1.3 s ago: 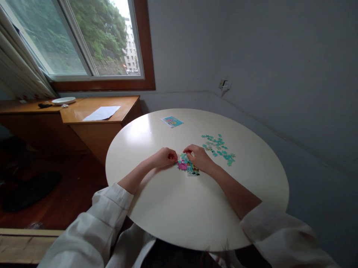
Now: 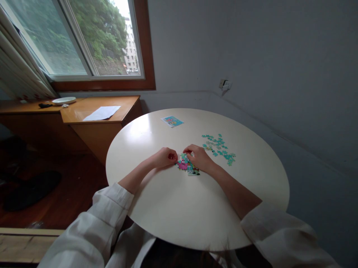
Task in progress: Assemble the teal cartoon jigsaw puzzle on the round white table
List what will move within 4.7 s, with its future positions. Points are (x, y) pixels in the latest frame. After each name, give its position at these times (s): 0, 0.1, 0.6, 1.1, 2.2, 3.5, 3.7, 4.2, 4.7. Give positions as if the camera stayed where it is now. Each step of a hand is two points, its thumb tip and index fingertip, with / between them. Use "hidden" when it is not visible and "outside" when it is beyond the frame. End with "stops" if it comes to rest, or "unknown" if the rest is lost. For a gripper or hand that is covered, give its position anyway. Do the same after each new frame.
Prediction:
left hand: (176, 161)/(176, 164) (176, 161)/(176, 163) (176, 157)/(175, 160) (175, 161)/(177, 161) (176, 163)/(178, 162) (177, 163)/(177, 162) (177, 163)/(176, 161) (169, 157)/(170, 159) (169, 161)/(170, 162)
right hand: (188, 154)/(183, 154) (188, 154)/(182, 155) (187, 156)/(182, 156) (187, 155)/(182, 157) (188, 155)/(184, 154) (190, 153)/(184, 151) (191, 151)/(185, 150) (202, 157)/(200, 159) (206, 162)/(204, 163)

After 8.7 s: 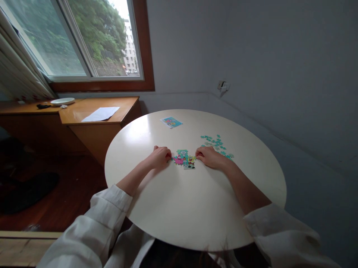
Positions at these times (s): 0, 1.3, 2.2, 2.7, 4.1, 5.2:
left hand: (168, 158)/(169, 160) (168, 156)/(168, 160) (169, 157)/(169, 160) (168, 155)/(168, 158) (166, 157)/(164, 156) (165, 157)/(165, 155)

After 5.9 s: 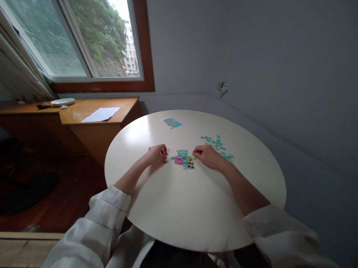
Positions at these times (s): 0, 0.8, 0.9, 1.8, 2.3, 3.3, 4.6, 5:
small teal jigsaw piece: (166, 154) (167, 150) (167, 150) (171, 151) (173, 152) (174, 154) stops
left hand: (165, 157)/(166, 155) (165, 150)/(166, 152) (164, 149)/(166, 151) (171, 150)/(171, 149) (173, 152)/(172, 151) (174, 153)/(176, 154) stops
right hand: (193, 154)/(193, 157) (193, 154)/(193, 157) (193, 154)/(193, 157) (186, 152)/(183, 151) (180, 156)/(174, 151) (181, 157)/(174, 153) stops

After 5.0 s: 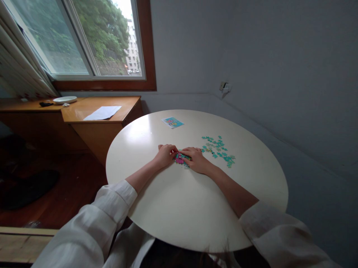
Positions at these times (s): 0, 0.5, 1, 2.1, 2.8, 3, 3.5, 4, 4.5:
left hand: (175, 153)/(177, 154) (175, 153)/(178, 154) (175, 153)/(178, 155) (176, 153)/(178, 155) (175, 154)/(178, 156) (175, 153)/(178, 156) (172, 144)/(174, 148) (174, 145)/(174, 152) (175, 146)/(173, 153)

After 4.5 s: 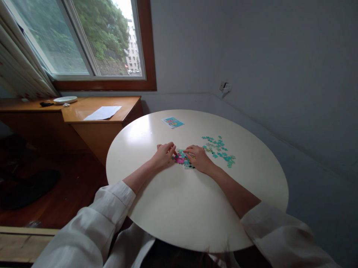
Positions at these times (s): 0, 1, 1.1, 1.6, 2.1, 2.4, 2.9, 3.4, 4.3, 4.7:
left hand: (176, 146)/(173, 153) (175, 147)/(174, 154) (175, 147)/(174, 154) (175, 148)/(175, 154) (174, 147)/(174, 153) (170, 145)/(170, 151) (169, 145)/(169, 150) stops

